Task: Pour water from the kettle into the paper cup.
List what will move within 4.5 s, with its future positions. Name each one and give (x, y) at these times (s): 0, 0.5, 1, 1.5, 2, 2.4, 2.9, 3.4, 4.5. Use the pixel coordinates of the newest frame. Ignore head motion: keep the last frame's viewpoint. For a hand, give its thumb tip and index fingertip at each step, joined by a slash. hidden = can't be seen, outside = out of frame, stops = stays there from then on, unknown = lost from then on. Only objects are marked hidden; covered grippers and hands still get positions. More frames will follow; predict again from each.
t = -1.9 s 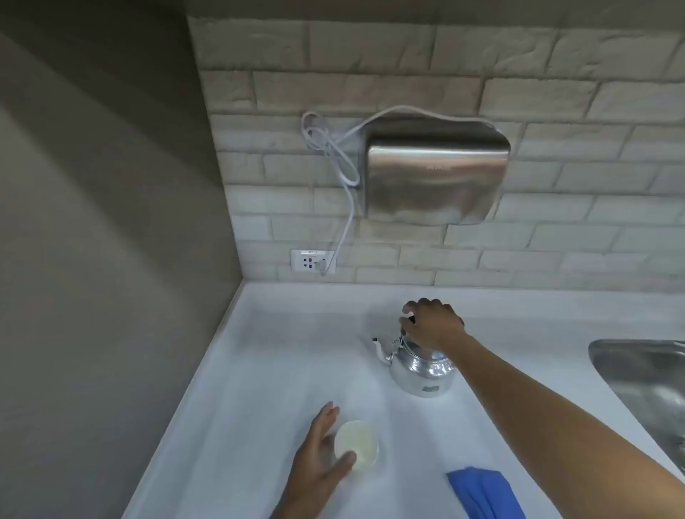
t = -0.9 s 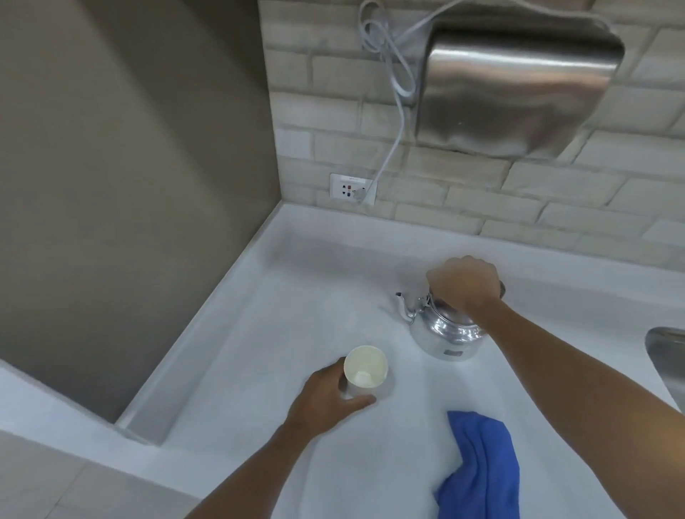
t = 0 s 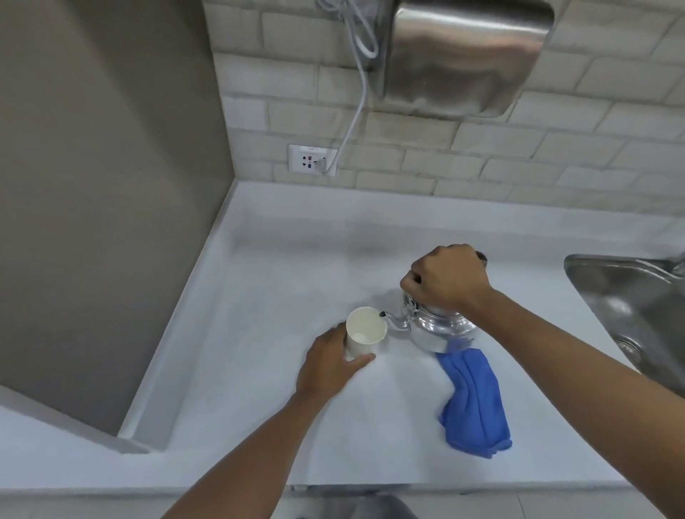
right hand: (424, 274)/(444, 281) (418, 281)/(435, 287) (414, 279)/(432, 286) (413, 281)/(430, 287) (414, 281)/(429, 286) (407, 278)/(426, 285) (406, 278)/(425, 285) (403, 278)/(424, 285) (401, 278)/(422, 285)

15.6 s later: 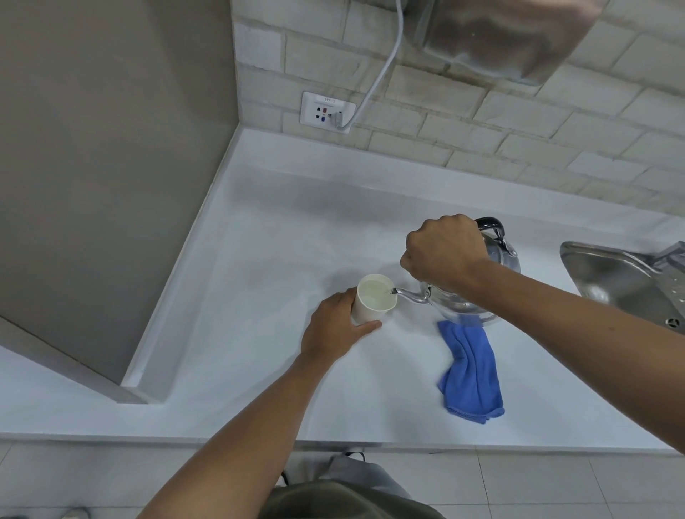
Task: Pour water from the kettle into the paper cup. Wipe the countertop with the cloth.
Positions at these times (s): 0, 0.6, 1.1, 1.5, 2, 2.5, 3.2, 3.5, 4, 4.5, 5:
silver metal kettle: (470, 288) (470, 288) (470, 287) (470, 287) (469, 288) (455, 300) (439, 233) (428, 222) (424, 224) (426, 223) (431, 215)
right hand: (418, 245)/(436, 254) (416, 244)/(434, 253) (417, 245)/(433, 255) (416, 246)/(433, 254) (418, 245)/(436, 255) (442, 244)/(464, 253) (452, 174)/(464, 189) (441, 166)/(451, 181) (436, 171)/(446, 188) (428, 170)/(437, 169) (431, 255)/(429, 239)

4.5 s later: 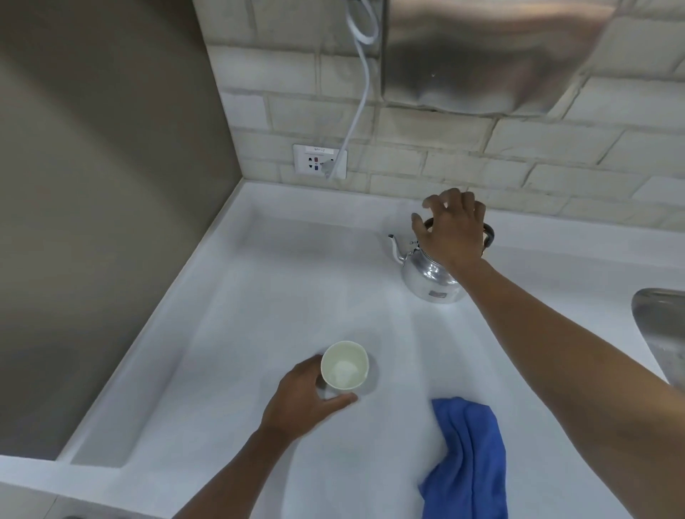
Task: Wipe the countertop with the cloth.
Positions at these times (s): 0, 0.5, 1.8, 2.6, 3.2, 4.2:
blue cloth: (469, 463) (469, 463) (468, 461) (431, 494) (427, 500) (396, 482)
left hand: (359, 400)/(344, 362) (350, 406)/(336, 374) (297, 450)/(300, 406) (294, 448)/(299, 405) (295, 448)/(299, 405) (292, 403)/(290, 372)
right hand: (420, 218)/(434, 215) (410, 324)/(409, 304) (450, 447)/(463, 421) (407, 493)/(414, 442) (399, 507)/(405, 448) (372, 487)/(371, 429)

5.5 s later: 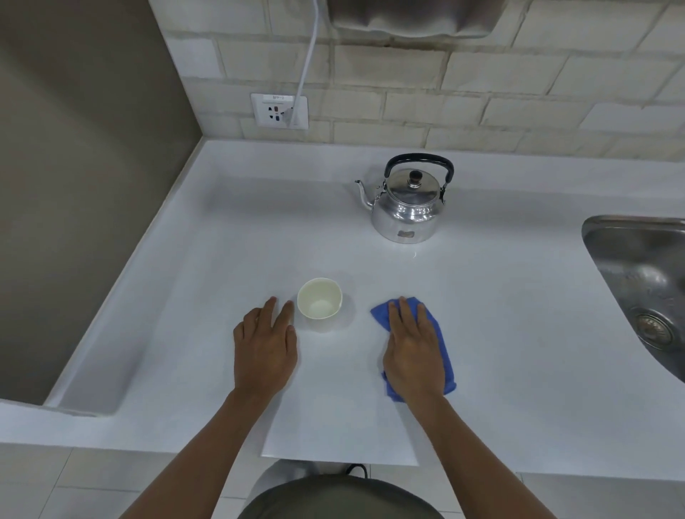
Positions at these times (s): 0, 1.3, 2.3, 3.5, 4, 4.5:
blue cloth: (415, 348) (415, 344) (419, 321) (402, 294) (401, 295) (400, 289)
left hand: (284, 331)/(283, 312) (293, 323)/(286, 300) stops
right hand: (396, 345)/(398, 310) (399, 337)/(393, 307) (405, 317)/(401, 289) (386, 289)/(382, 268) (385, 289)/(382, 269) (384, 281)/(379, 263)

